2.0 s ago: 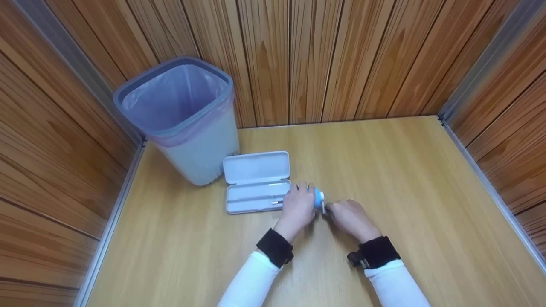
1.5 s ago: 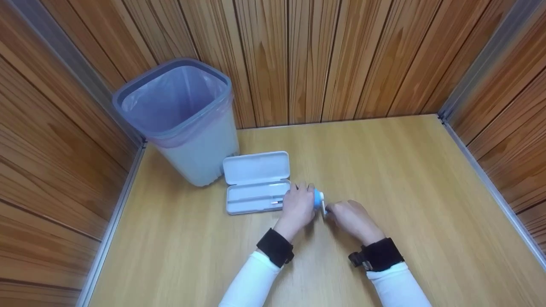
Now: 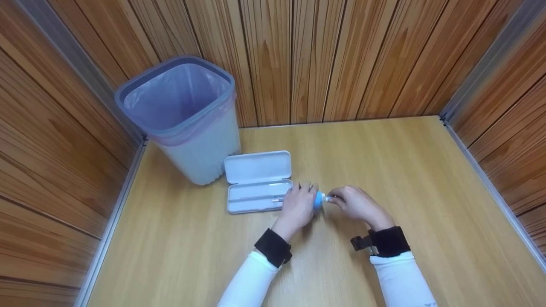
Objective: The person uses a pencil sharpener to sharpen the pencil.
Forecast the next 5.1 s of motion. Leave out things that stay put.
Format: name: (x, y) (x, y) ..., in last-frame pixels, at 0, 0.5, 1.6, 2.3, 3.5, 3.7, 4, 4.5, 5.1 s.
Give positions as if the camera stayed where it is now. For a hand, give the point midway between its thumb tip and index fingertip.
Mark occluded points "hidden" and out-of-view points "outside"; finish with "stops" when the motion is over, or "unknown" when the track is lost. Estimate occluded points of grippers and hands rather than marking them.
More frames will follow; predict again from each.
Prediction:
right hand: (332, 201) (331, 190) (330, 183) (330, 182) (329, 194) (329, 198) (331, 200) (332, 203) (331, 214)

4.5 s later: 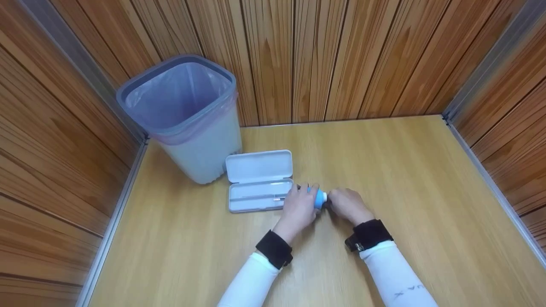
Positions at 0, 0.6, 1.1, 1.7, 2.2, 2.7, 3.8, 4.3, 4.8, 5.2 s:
right hand: (334, 203) (332, 214) (334, 215) (335, 214) (337, 211) (336, 209) (332, 187) (330, 180) (328, 182) (329, 189)

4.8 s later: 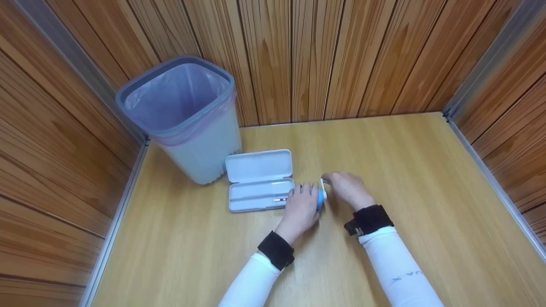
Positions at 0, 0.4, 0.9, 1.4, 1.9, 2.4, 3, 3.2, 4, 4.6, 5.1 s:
right hand: (328, 181) (329, 188) (331, 197) (330, 213) (333, 215) (337, 212) (334, 195) (332, 189) (331, 179) (330, 182) (330, 188)

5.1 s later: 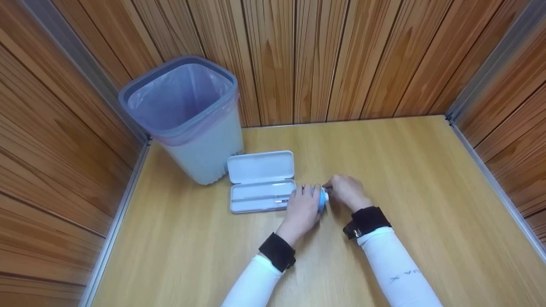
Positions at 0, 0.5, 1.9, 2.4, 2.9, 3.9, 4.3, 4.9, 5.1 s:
right hand: (332, 190) (335, 203) (337, 214) (336, 205) (334, 191) (330, 182) (331, 187) (335, 203) (334, 209)

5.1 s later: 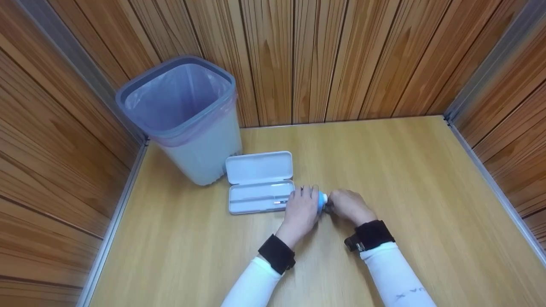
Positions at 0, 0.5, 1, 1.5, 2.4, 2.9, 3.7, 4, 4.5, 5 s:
blue hand-crank pencil sharpener: (320, 200) (320, 201) (312, 202) (306, 201) stops
left hand: (321, 199) (323, 197) (309, 198) (298, 202) (298, 199) (296, 199) (294, 198) (292, 199) (290, 202) (289, 204)
right hand: (333, 209) (332, 202) (315, 190) (301, 198) stops

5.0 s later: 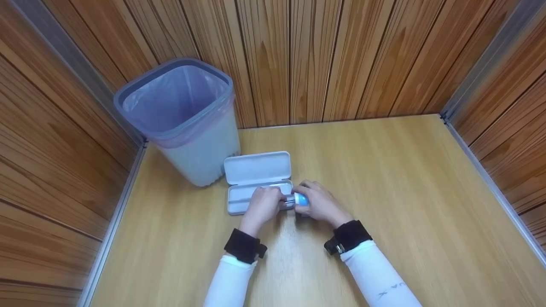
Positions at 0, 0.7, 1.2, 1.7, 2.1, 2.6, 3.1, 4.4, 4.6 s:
blue hand-crank pencil sharpener: (303, 201) (303, 202) (302, 201) (303, 201) (303, 201) (304, 200) (307, 201) (311, 208) (312, 208)
dark pencil with white end: (282, 201) (264, 201) (250, 194) (257, 195) stops
left hand: (287, 203) (267, 201) (252, 196) (258, 193) (263, 192) (298, 197) (304, 200) (311, 209) (310, 209)
right hand: (297, 199) (297, 199) (296, 200) (296, 200) (296, 201) (300, 198) (307, 202) (312, 208) (312, 208)

